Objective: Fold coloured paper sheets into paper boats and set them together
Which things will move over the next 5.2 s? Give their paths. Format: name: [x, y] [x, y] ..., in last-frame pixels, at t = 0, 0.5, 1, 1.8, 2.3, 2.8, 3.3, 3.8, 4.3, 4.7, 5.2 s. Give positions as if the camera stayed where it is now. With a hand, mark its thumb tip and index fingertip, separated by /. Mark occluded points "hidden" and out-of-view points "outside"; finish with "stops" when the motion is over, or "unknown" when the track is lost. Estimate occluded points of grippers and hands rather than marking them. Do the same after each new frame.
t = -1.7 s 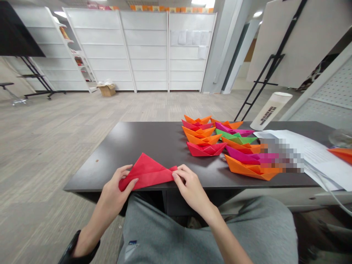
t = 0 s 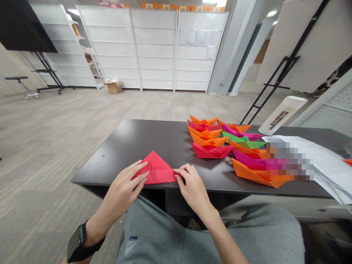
red folded paper sheet: [155, 170] [155, 172] [157, 174] [152, 171] [153, 171] [156, 176] [154, 180] [168, 173] [173, 171] [177, 173] [177, 174]
left hand: [143, 179]/[151, 173] [143, 179]/[147, 166] [145, 177]/[145, 178] [143, 175]/[140, 167] [142, 175]/[138, 167] [142, 176]/[139, 174] [145, 180]/[142, 166] [160, 168]/[162, 171] [161, 169]/[165, 169] [166, 163]/[170, 167] [168, 159]/[172, 165]
right hand: [178, 175]/[172, 174] [175, 177]/[173, 176] [178, 176]/[178, 177] [179, 175]/[181, 166] [182, 170]/[181, 168] [175, 182]/[174, 181] [177, 180]/[173, 178] [183, 182]/[180, 184] [189, 167]/[185, 161] [191, 166]/[189, 167] [190, 171]/[186, 173]

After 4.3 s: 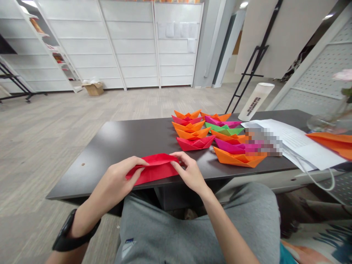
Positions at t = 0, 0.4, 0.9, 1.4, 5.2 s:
red folded paper sheet: [156, 168] [160, 170] [160, 170] [161, 172] [149, 160]
left hand: [142, 168]/[147, 168] [148, 161]/[153, 164] [150, 157]/[155, 162] [158, 160]/[164, 164] unknown
right hand: [172, 162]/[169, 157] [174, 160]/[172, 161] [173, 166]/[169, 167] [175, 162]/[170, 161] [175, 159]/[169, 162]

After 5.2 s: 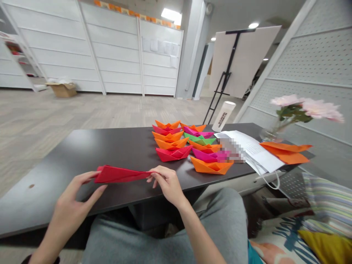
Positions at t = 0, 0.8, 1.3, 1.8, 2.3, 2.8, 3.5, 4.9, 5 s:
red folded paper sheet: [121, 175] [123, 175] [128, 171] [124, 173] [126, 169] [125, 169] [125, 171] stops
right hand: [151, 172]/[145, 175] [153, 172]/[149, 174] [155, 168]/[152, 168] [152, 172]/[152, 174] [152, 170]/[150, 173] [151, 171]/[148, 174] [150, 174]/[148, 177] stops

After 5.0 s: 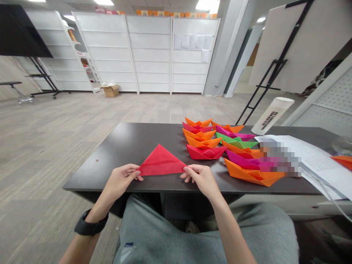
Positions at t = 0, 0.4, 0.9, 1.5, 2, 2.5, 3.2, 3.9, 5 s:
red folded paper sheet: [161, 163] [153, 157] [160, 165] [162, 164] [161, 163] [164, 160] [148, 158] [157, 182] [154, 187]
left hand: [142, 171]/[141, 170] [135, 165]/[134, 165] [140, 169]/[139, 168] [141, 170]/[141, 168] [138, 168]/[137, 166] [137, 170]/[135, 165] [151, 172]/[151, 170] [160, 183]/[156, 186] [157, 183]/[155, 189]
right hand: [183, 167]/[181, 173] [189, 163]/[186, 168] [183, 170]/[178, 171] [182, 168]/[180, 173] [184, 172]/[177, 173] [188, 166]/[183, 169] [172, 174]/[165, 170] [156, 195]/[152, 199] [157, 192]/[151, 203]

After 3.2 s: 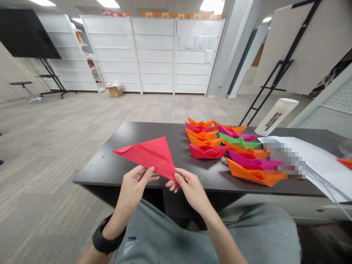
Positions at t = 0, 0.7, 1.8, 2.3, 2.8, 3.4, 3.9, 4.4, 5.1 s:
red folded paper sheet: [153, 155] [161, 178] [158, 182] [160, 180] [167, 180] [166, 185] [168, 179] stops
left hand: [156, 168]/[156, 167] [164, 178]/[160, 181] [161, 179]/[159, 185] [161, 181]/[159, 187] [163, 184]/[161, 190] [157, 177]/[156, 173] [152, 173]/[160, 171] [149, 179]/[161, 178] [156, 191]/[165, 189]
right hand: [175, 171]/[169, 167] [160, 190]/[156, 194] [161, 187]/[155, 197] [163, 188]/[155, 180] [173, 185]/[170, 168] [180, 176]/[173, 172] [186, 176]/[173, 168] [181, 184]/[166, 176] [176, 191]/[164, 182]

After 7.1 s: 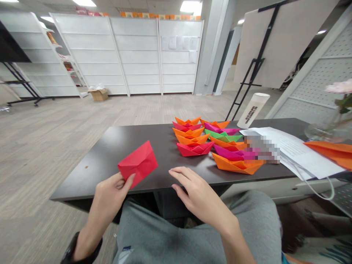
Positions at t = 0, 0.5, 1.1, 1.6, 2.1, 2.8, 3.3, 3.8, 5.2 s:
red folded paper sheet: [139, 164] [149, 175] [152, 182] [155, 173] [156, 171] [155, 171] [153, 173] [159, 173] [158, 179]
left hand: [136, 178]/[138, 176] [154, 180]/[161, 178] [141, 194]/[151, 189] [145, 173]/[145, 170] [156, 197]/[158, 179] [140, 196]/[148, 176] [129, 196]/[135, 183] [147, 186]/[150, 171] [145, 178]/[148, 177]
right hand: [173, 188]/[164, 173] [163, 186]/[155, 178] [162, 192]/[157, 184] [167, 174]/[163, 169] [161, 183]/[157, 181] [172, 189]/[162, 177] [170, 187]/[165, 184] [168, 180]/[165, 180] [172, 175]/[166, 174]

